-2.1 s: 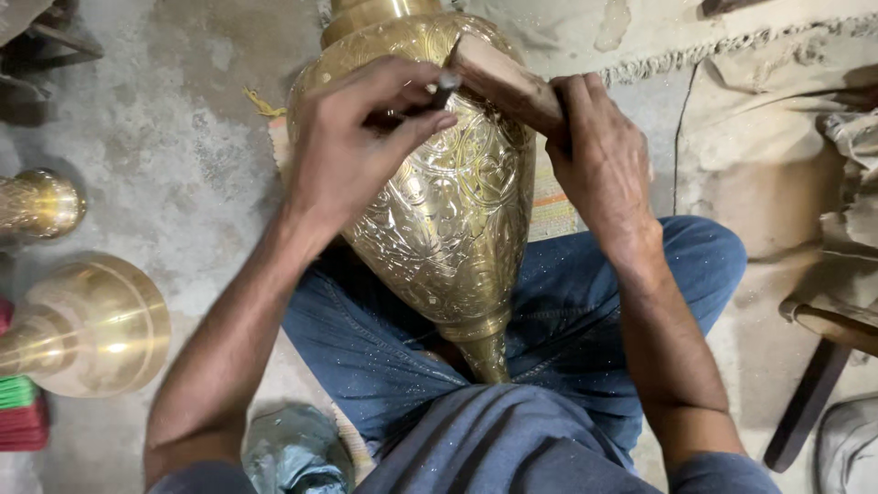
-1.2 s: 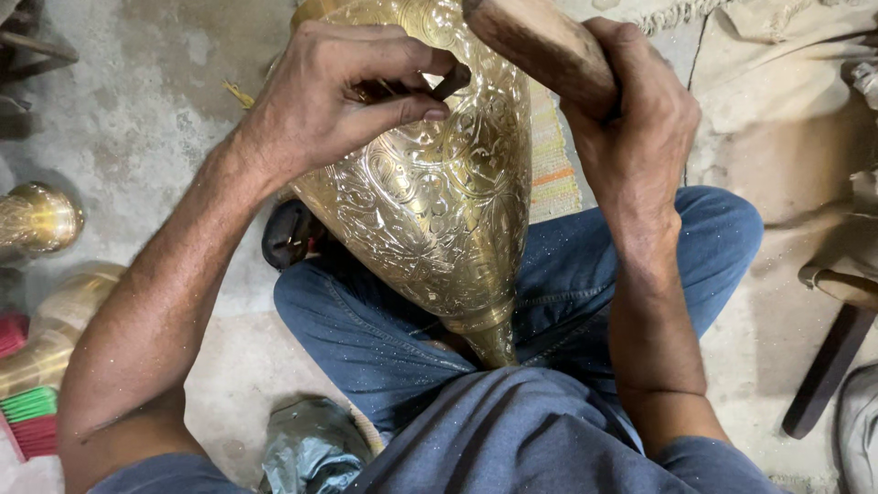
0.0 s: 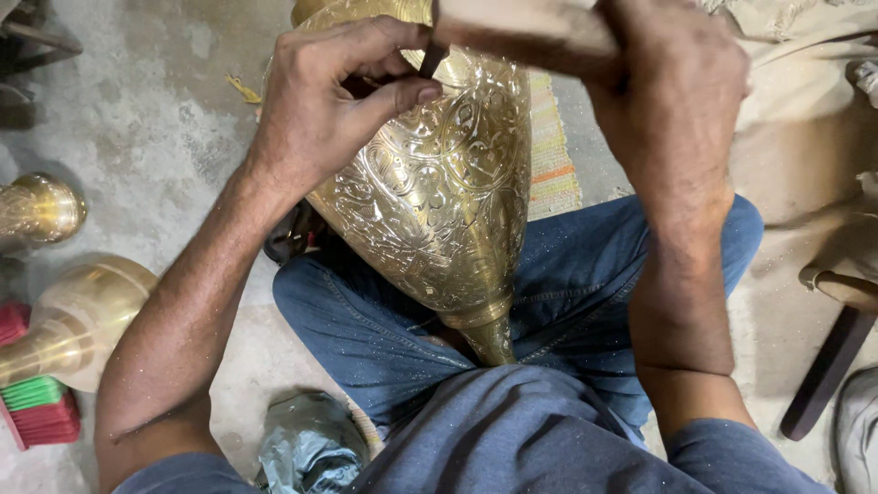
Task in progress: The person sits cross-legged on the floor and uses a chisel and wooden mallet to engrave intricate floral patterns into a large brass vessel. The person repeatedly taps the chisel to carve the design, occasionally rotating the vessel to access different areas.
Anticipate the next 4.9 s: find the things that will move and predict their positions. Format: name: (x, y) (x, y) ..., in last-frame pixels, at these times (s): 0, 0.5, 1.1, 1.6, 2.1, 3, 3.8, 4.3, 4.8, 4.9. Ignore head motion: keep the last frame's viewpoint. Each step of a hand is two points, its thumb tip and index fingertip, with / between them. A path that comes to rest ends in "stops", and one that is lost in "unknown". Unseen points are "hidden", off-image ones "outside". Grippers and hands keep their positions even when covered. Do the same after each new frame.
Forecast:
wooden stick mallet: (542, 36) (606, 31) (560, 30) (602, 36) (573, 27) (535, 33) (534, 35) (574, 29) (535, 34) (614, 37)
right hand: (596, 58)/(609, 26) (576, 53)/(612, 29) (598, 57)/(606, 30) (606, 62)/(613, 25) (580, 45)/(592, 6) (596, 59)/(613, 22) (609, 59)/(606, 24) (621, 50)/(635, 25) (589, 66)/(612, 46) (586, 53)/(621, 29)

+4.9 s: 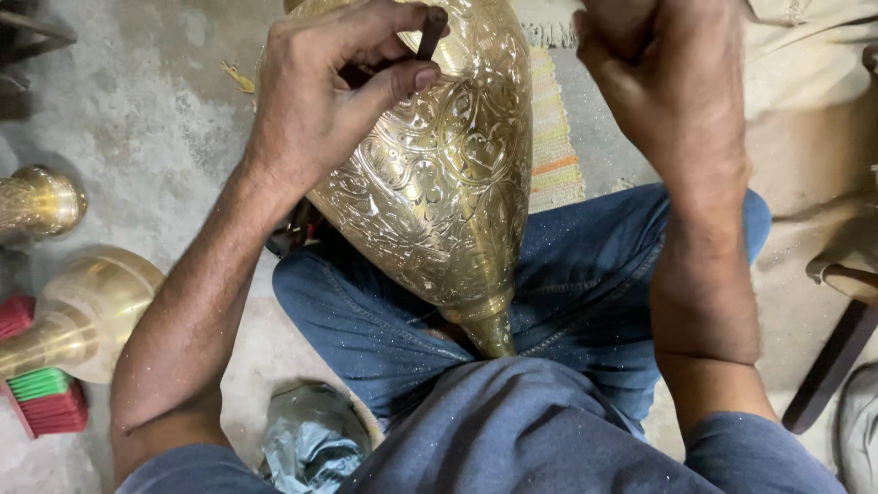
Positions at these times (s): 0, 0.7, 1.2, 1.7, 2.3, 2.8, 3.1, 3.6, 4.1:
wooden stick mallet: (620, 23) (602, 17) (528, 19) (608, 15) (515, 25) (608, 13) (616, 20) (541, 21) (530, 15)
left hand: (424, 77)/(417, 31) (432, 73)/(421, 27) (422, 72)/(414, 22) (420, 74)/(415, 15) (432, 70)/(424, 14) (427, 71)/(424, 26) (420, 74)/(418, 25) stops
right hand: (590, 40)/(627, 14) (578, 62)/(608, 43) (584, 58)/(609, 10) (580, 36)/outside (568, 48)/(568, 30) (611, 36)/(620, 11) (590, 45)/outside (598, 49)/(610, 21) (586, 64)/(596, 15)

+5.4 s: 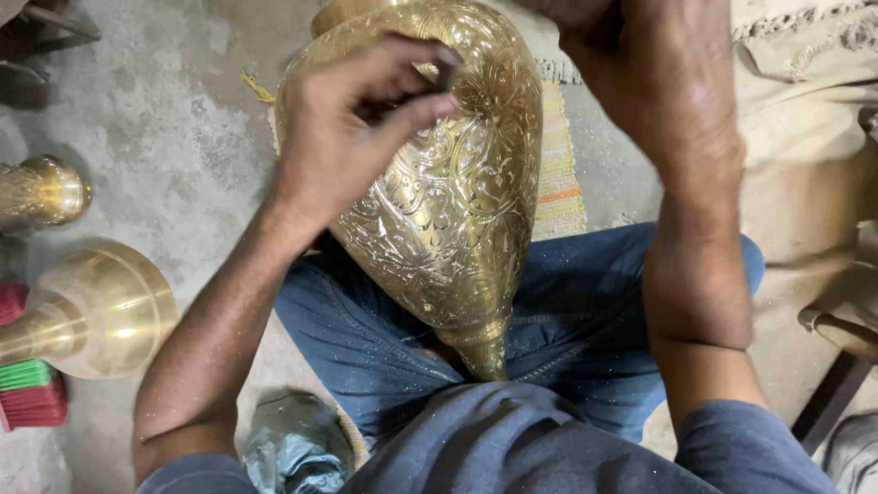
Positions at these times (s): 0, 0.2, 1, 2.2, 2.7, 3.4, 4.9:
wooden stick mallet: (573, 12) (513, 31) (617, 26) (527, 38) (598, 34) (597, 35) (529, 42)
left hand: (442, 99)/(433, 58) (450, 112)/(434, 77) (446, 105)/(436, 65) (435, 104)/(429, 64) (437, 104)/(434, 59) (435, 108)/(429, 60) (441, 97)/(436, 52)
right hand: (585, 34)/outside (567, 56)/(568, 3) (576, 57)/(621, 63) (562, 71)/(600, 55) (567, 59)/(600, 37) (566, 65)/(606, 44) (571, 64)/(584, 30)

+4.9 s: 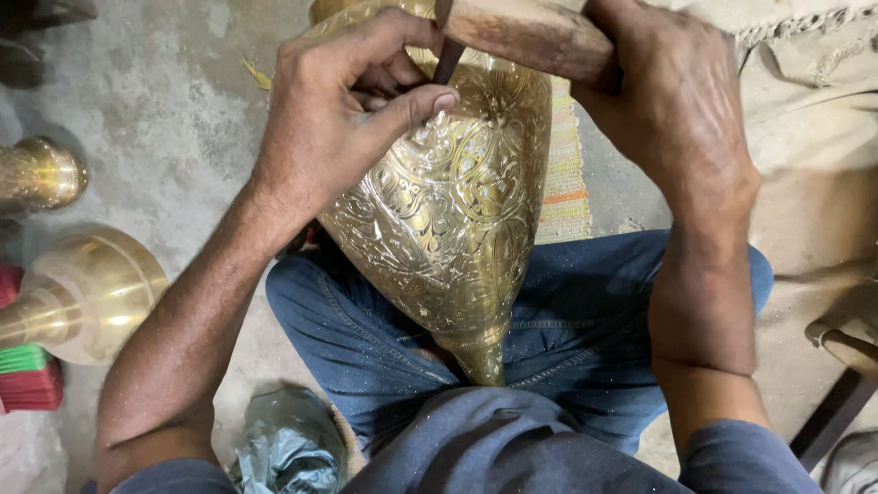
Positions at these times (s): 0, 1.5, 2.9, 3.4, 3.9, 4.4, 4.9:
small dark metal chisel: (447, 60) (439, 59) (414, 192) (419, 192) (420, 195) stops
wooden stick mallet: (542, 38) (634, 32) hidden (488, 105) (503, 146) (494, 156) (501, 123)
left hand: (445, 95)/(442, 47) (437, 103)/(429, 53) (436, 203)/(408, 177) (434, 207)/(409, 187) stops
right hand: (585, 63)/(601, 28) (592, 51)/(627, 39) unknown

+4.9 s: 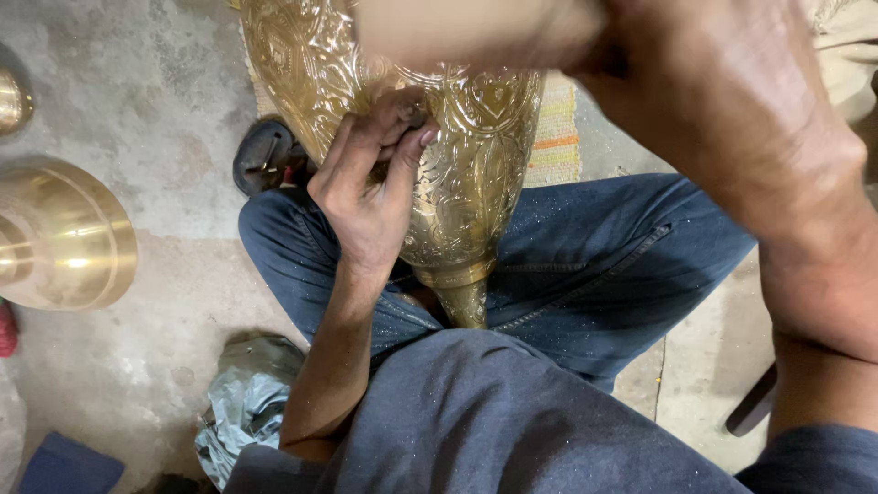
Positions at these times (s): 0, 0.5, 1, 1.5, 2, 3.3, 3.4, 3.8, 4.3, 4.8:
small dark metal chisel: (413, 117) (409, 109) (405, 101) (408, 108) hidden hidden hidden hidden (415, 104) hidden
wooden stick mallet: (501, 30) (496, 78) (491, 45) (487, 12) (499, 52) (495, 66) (485, 62) (490, 56) (505, 5) (483, 61)
right hand: (606, 61)/(636, 34) (603, 64)/(591, 23) unknown

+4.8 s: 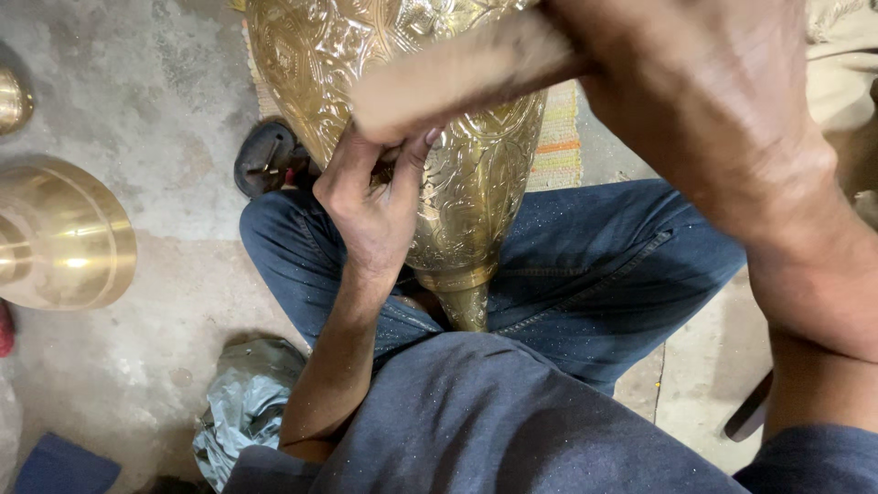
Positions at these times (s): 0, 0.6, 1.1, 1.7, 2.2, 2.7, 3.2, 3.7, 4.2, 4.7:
wooden stick mallet: (487, 67) (502, 66) (499, 45) (502, 70) (494, 45) (504, 36) (515, 27) (502, 69) (494, 43) (493, 42)
right hand: (602, 58)/(612, 33) (617, 60)/(603, 21) (614, 58)/(592, 14) (604, 72)/(623, 28) (606, 36)/(609, 18) (596, 44)/(605, 39) (619, 70)/(637, 53) (607, 77)/(631, 52) (604, 69)/(631, 47) (610, 74)/(631, 38)

